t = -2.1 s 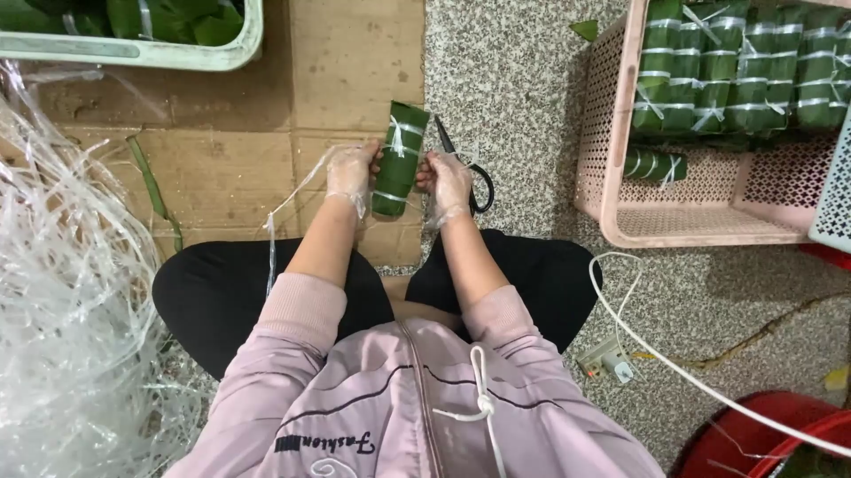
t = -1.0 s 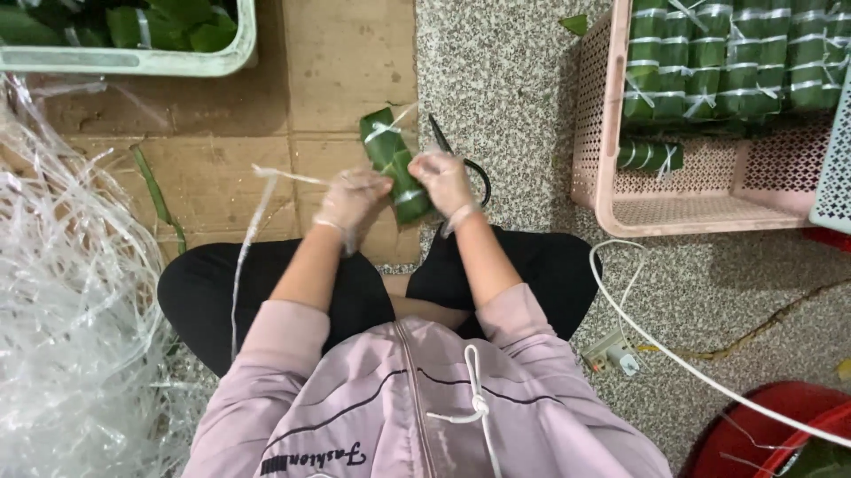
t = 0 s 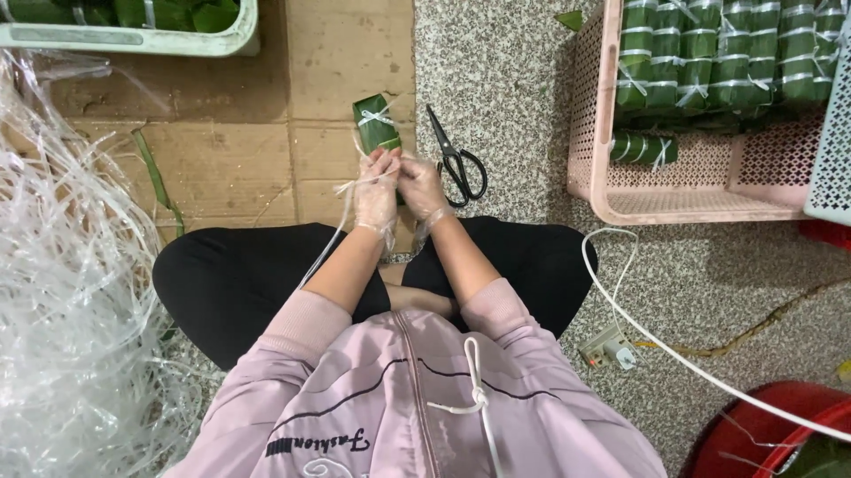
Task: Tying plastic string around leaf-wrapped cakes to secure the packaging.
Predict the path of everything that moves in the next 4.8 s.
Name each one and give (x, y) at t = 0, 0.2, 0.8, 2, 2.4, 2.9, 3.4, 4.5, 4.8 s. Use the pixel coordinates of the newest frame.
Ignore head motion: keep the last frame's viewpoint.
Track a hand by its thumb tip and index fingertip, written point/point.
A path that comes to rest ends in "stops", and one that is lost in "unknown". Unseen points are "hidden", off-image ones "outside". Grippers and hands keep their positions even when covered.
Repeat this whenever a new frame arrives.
green leaf-wrapped cake: (383, 143) (386, 147) (392, 147) (391, 147) (411, 200) (395, 173) (391, 181) (404, 182) (405, 189)
translucent plastic string strand: (347, 193) (323, 165) (331, 213) (308, 188) (310, 187) (304, 188) (288, 203) (331, 145) (286, 148)
left hand: (400, 159)/(398, 147) (352, 162)/(352, 147) (387, 150)/(386, 154) (387, 162)/(375, 164) (418, 227)/(390, 226) (403, 165)/(384, 191) (382, 187)/(374, 190) (292, 176)/(292, 148) (404, 164)/(399, 154)
right hand: (386, 173)/(382, 168) (391, 164)/(389, 166) (418, 132)/(412, 135) (427, 124)/(422, 136) (440, 165)/(438, 166) (429, 145)/(421, 144) (393, 177)/(384, 167) (404, 167)/(400, 167) (403, 173)/(400, 173)

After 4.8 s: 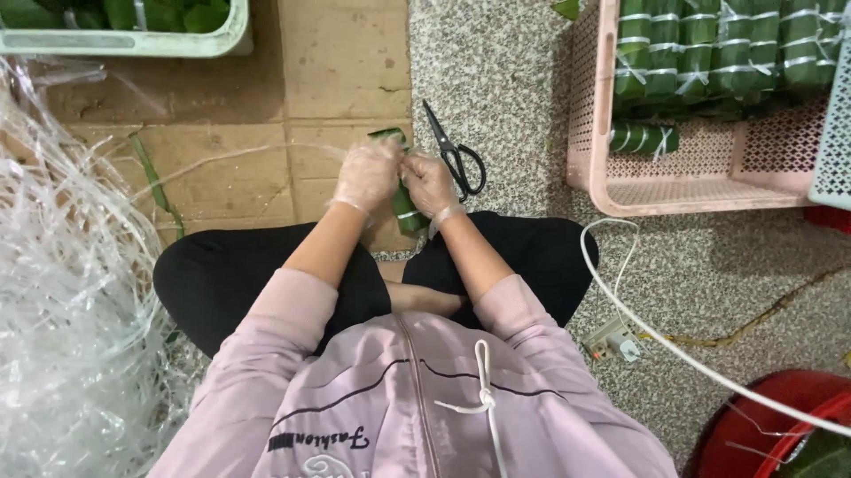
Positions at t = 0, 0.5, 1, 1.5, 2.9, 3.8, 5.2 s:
green leaf-wrapped cake: (400, 186) (408, 185) (402, 182) (400, 182) (392, 166) (394, 171) (395, 178)
translucent plastic string strand: (279, 146) (297, 211) (287, 220) (278, 218) (283, 220) (280, 220) (369, 223)
left hand: (399, 161)/(394, 151) (392, 179)/(402, 168) (400, 172)/(402, 175) (399, 177)/(397, 175) (385, 168)/(377, 173) (385, 163)/(375, 171) (399, 169)/(391, 167)
right hand: (398, 170)/(395, 169) (404, 154)/(402, 163) (405, 187)/(432, 131) (408, 174)/(412, 177) (411, 128)/(408, 135) (388, 160)/(387, 153) (388, 171)/(399, 165)

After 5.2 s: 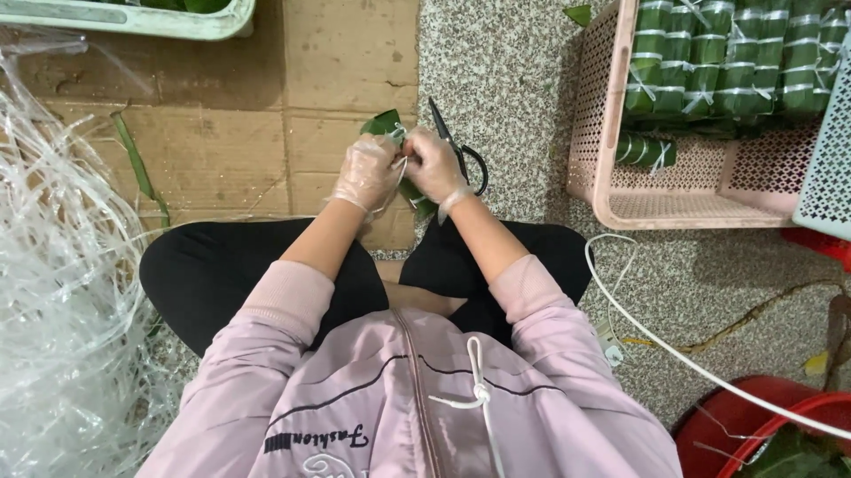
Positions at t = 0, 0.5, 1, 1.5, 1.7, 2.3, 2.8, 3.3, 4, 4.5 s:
green leaf-wrapped cake: (403, 167) (406, 167) (409, 161) (422, 153) (423, 150) (417, 143) stops
black scissors: (453, 145) (453, 145) (453, 145) (452, 137) (452, 143) (468, 184) (471, 150) (480, 135) stops
translucent plastic string strand: (372, 212) (377, 200) (377, 180) (319, 197) (310, 199) (323, 201) (318, 188) (310, 183) (290, 145) (315, 225)
left hand: (406, 158)/(397, 156) (402, 155)/(407, 148) (390, 145)/(381, 137) (418, 156)/(398, 155) (416, 151)/(399, 145) (400, 165)/(398, 164) (395, 167)/(394, 165) (419, 165)/(419, 153) (112, 158)/(93, 139) (5, 420)/(6, 381)
right hand: (395, 160)/(406, 154) (413, 145)/(407, 150) (416, 157)/(419, 155) (446, 143)/(455, 140) (449, 167)/(460, 162) (454, 190)/(477, 212) (448, 157)/(467, 169) (436, 149)/(430, 148) (554, 119)/(548, 116) (443, 140)/(434, 138)

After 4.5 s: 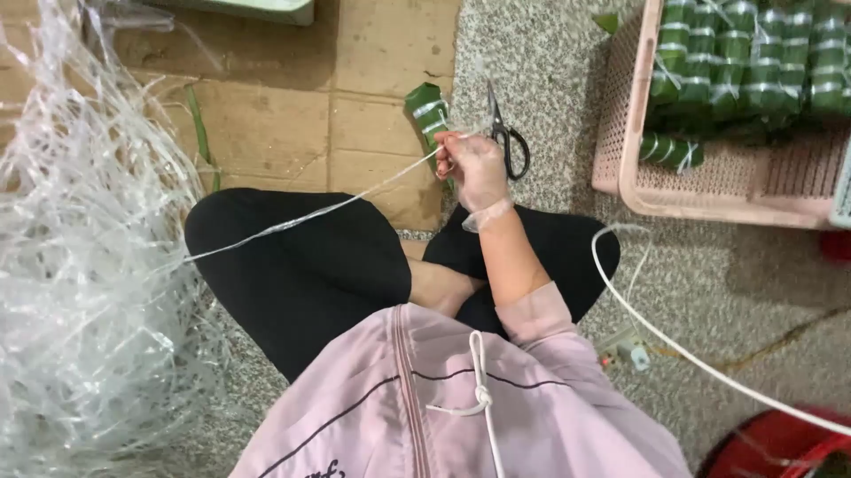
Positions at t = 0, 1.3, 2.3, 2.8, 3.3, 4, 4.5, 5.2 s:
green leaf-wrapped cake: (435, 129) (407, 141) (411, 163) (418, 165) (413, 164) stops
translucent plastic string strand: (326, 210) (292, 209) (293, 175) (298, 175) (302, 193) (286, 201) (296, 174) (357, 224)
left hand: (26, 375)/(31, 338) (387, 157)/(399, 170) (394, 153)/(389, 165) (405, 160)/(402, 158) (411, 160)/(408, 153) (408, 158)/(408, 156) (403, 171)/(397, 158) (382, 142)/(401, 149)
right hand: (449, 135)/(441, 134) (433, 144)/(432, 148) (429, 148)/(430, 145) (446, 152)/(451, 157) (426, 150)/(423, 142) (406, 158)/(399, 156) (417, 146)/(410, 150) (451, 137)/(436, 141)

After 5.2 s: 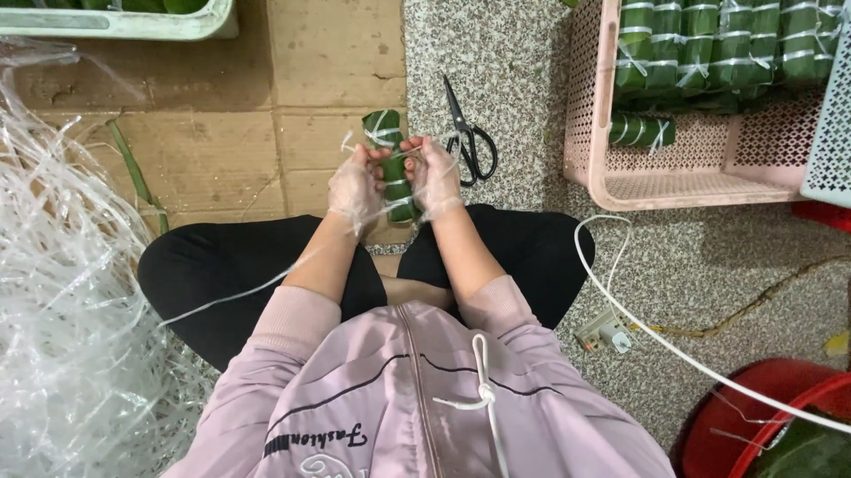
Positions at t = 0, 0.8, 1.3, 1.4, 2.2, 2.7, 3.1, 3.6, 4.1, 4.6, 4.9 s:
green leaf-wrapped cake: (391, 167) (391, 171) (380, 172) (376, 178) (367, 166) (377, 156) (394, 149) (397, 148) (397, 148) (395, 151) (388, 149)
translucent plastic string strand: (339, 236) (300, 230) (285, 245) (286, 254) (310, 275) (305, 273) (364, 246) (305, 114) (327, 124) (296, 217) (295, 207)
left hand: (356, 148)/(377, 154) (359, 151)/(360, 155) (386, 187)/(392, 177) (385, 194)/(391, 184) (376, 173)/(381, 163) (373, 214)/(343, 157) (267, 301)/(311, 290) (390, 174)/(384, 165) (384, 162)/(382, 161) (397, 171)/(398, 169) (395, 163)/(394, 157)
right hand: (429, 135)/(414, 140) (420, 132)/(421, 145) (406, 166)/(401, 175) (397, 174)/(392, 184) (377, 186)/(375, 189) (384, 156)/(381, 151) (389, 161)/(387, 158) (390, 170)/(391, 164) (393, 164)/(394, 165) (403, 164)/(395, 165) (386, 169)/(386, 169)

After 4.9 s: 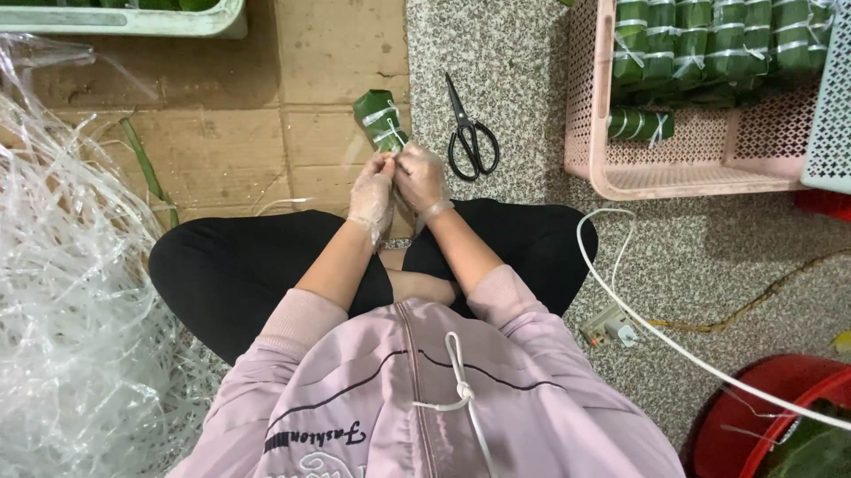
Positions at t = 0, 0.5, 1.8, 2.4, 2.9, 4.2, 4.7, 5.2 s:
translucent plastic string strand: (299, 199) (309, 120) (291, 198) (283, 195) (282, 197) (277, 202) (287, 189) (291, 202)
left hand: (396, 156)/(396, 151) (399, 156)/(396, 148) (399, 148)/(398, 152) (396, 154)/(391, 155) (389, 158)/(383, 163) (378, 173)/(371, 172) (387, 156)/(386, 156) (394, 164)/(395, 159)
right hand: (388, 162)/(387, 162) (396, 163)/(394, 166) (399, 159)/(404, 139) (410, 140)/(406, 142) (415, 125)/(421, 141) (383, 156)/(384, 139) (389, 154)/(390, 153) (395, 162)/(398, 153)

